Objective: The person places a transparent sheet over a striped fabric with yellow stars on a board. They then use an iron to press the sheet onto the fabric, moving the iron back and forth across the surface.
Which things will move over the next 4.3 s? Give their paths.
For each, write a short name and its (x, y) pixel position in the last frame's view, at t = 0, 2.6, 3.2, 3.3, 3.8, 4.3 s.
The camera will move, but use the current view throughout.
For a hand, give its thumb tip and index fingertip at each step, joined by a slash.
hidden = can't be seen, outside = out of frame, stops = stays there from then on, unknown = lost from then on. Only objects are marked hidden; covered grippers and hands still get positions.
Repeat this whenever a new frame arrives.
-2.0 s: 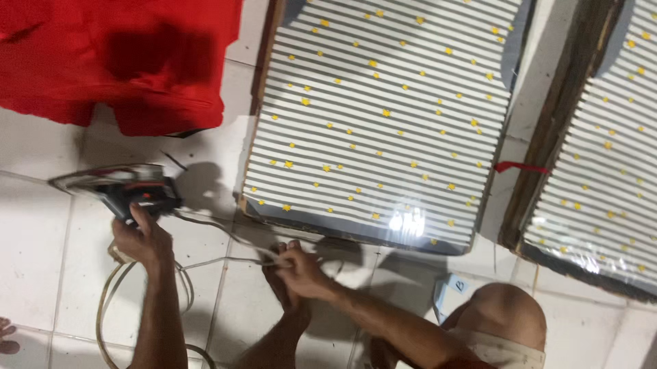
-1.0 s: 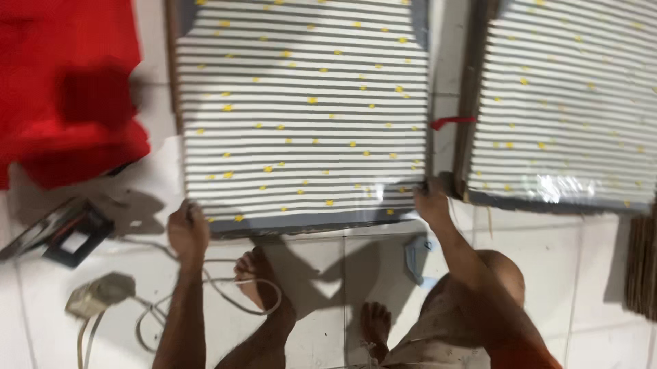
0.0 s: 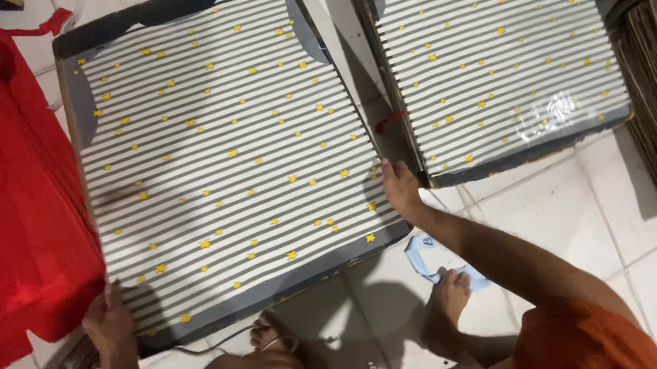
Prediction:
board with star-printed striped fabric: (228, 159) (472, 24) stops
left hand: (111, 286)/(122, 291) outside unknown
right hand: (388, 160)/(388, 168) (366, 191)/(355, 183) unknown

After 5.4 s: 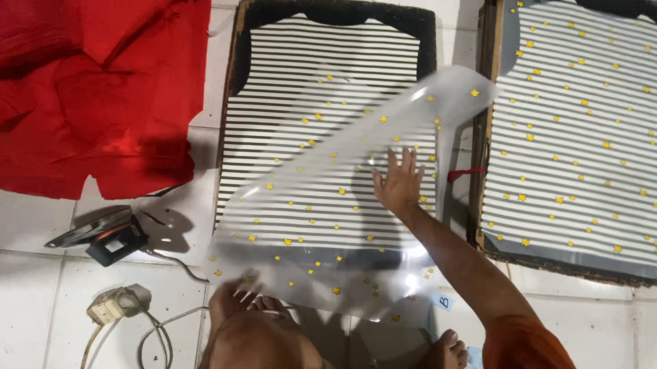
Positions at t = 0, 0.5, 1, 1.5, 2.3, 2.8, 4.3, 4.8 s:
transparent sheet with yellow stars: (344, 195) (334, 161) (331, 129) (329, 141) (330, 147) (328, 151) (330, 137) (329, 138)
left hand: (242, 281)/(249, 275) (237, 242)/(233, 232) (230, 208)/(206, 199) (280, 232)/(274, 213) (237, 233)/(226, 224) (228, 221)/(209, 220) (236, 224)/(209, 221) (235, 227)/(209, 221)
right hand: (375, 171)/(391, 150) (364, 201)/(361, 178) (365, 200)/(369, 179) (359, 230)/(366, 205) (448, 199)/(454, 188) (424, 213)/(439, 202) stops

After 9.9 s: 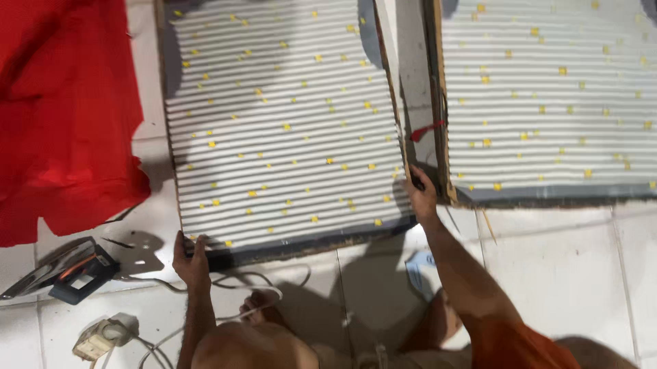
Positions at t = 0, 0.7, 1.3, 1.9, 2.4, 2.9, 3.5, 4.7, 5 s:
transparent sheet with yellow stars: (284, 125) (276, 136) (286, 135) (289, 141) (295, 153) (290, 155) (297, 148) (283, 126) (283, 126)
left hand: (201, 235)/(179, 231) (199, 242)/(173, 238) (198, 241)/(176, 237) (192, 241)/(183, 235) (202, 238)/(186, 234) (197, 240)/(184, 237) (186, 241)/(184, 234) (199, 238)/(185, 237) (199, 237)/(185, 236)

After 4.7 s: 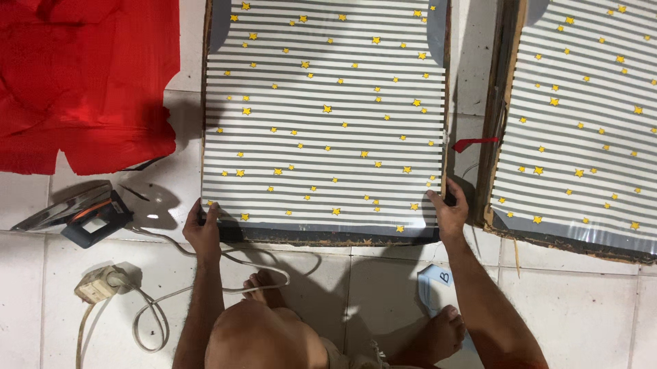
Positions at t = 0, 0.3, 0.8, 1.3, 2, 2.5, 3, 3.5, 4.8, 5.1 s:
left hand: (216, 205)/(202, 200) (216, 204)/(202, 200) (212, 204)/(201, 199) (214, 203)/(205, 197) (217, 202)/(216, 206) (213, 205)/(201, 198) stops
right hand: (425, 190)/(445, 178) (428, 188)/(446, 177) (429, 191)/(446, 178) (431, 191)/(444, 180) (431, 191)/(445, 179) (440, 196)/(447, 180) (432, 190)/(446, 181) stops

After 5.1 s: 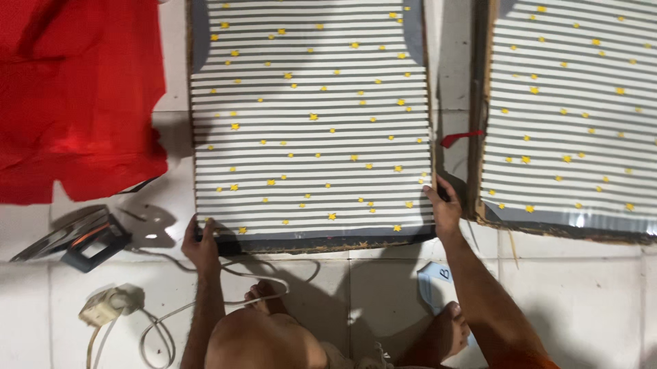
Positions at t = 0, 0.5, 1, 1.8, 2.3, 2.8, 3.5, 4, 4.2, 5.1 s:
transparent sheet with yellow stars: (311, 116) (312, 117) (312, 114) (313, 127) (314, 129) (314, 131) (311, 118) stops
left hand: (213, 219)/(196, 216) (211, 218)/(196, 215) (211, 218)/(197, 216) (212, 222)/(195, 217) (214, 225)/(196, 217) (207, 224)/(195, 217) (212, 221)/(197, 216) (211, 221)/(197, 216) (212, 222)/(198, 217) (162, 235)/(156, 242)
right hand: (421, 187)/(436, 177) (423, 186)/(436, 178) (435, 197)/(433, 174) (428, 189)/(438, 178) (427, 190)/(437, 177) (426, 190)/(437, 177) (417, 188)/(434, 178) (417, 186)/(433, 177) (419, 188)/(434, 177) (433, 188)/(439, 176)

